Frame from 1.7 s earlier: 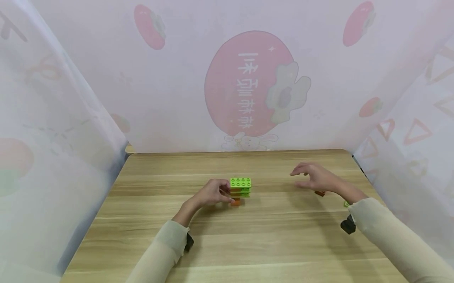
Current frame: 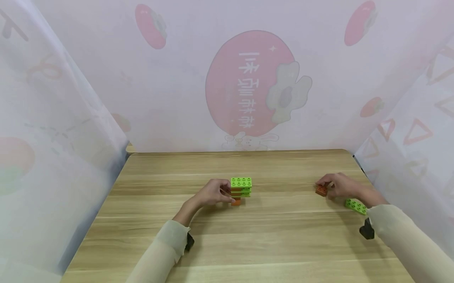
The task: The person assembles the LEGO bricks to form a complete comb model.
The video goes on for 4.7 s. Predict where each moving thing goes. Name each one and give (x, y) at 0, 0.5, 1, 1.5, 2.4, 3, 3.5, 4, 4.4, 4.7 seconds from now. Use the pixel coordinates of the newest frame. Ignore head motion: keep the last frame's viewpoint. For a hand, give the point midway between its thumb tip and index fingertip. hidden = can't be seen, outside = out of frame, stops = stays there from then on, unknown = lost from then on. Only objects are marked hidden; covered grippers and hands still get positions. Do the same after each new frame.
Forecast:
small orange square LEGO brick: (321, 190) (321, 191) (319, 190) (315, 190) (294, 181) (278, 177) (265, 175) (252, 173) (243, 176) (241, 176)
right hand: (312, 189) (311, 189) (308, 191) (303, 190) (284, 181) (267, 178) (254, 176) (241, 174) (233, 177) (230, 178)

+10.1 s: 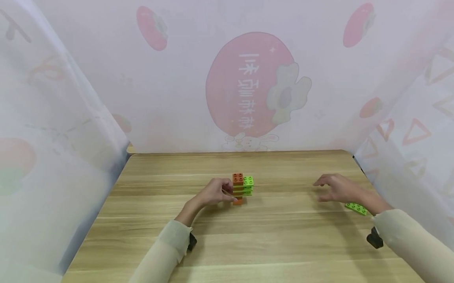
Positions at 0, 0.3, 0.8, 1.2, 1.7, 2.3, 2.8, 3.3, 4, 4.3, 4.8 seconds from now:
flat lime green LEGO plate: (356, 208) (356, 208) (356, 208) (355, 205) (354, 205) (354, 206) (350, 204) (340, 197) (318, 189) (309, 186) (297, 181)
right hand: (305, 192) (314, 195) (327, 200) (335, 203) (338, 205) (338, 206) (334, 204) (323, 196) (303, 190) (294, 186) (282, 182)

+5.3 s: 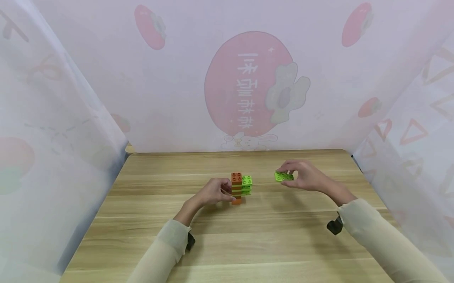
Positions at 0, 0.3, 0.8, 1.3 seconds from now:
flat lime green LEGO plate: (284, 177) (276, 174) (264, 172) (249, 172)
right hand: (270, 177) (262, 175) (250, 174) (237, 174)

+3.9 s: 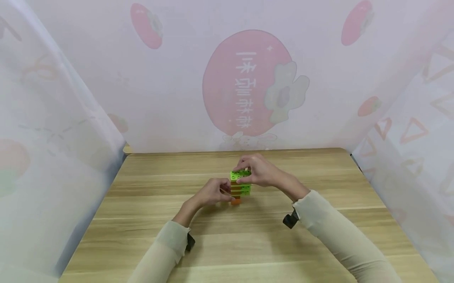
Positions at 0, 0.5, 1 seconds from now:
right hand: (226, 177) (229, 178) (238, 179)

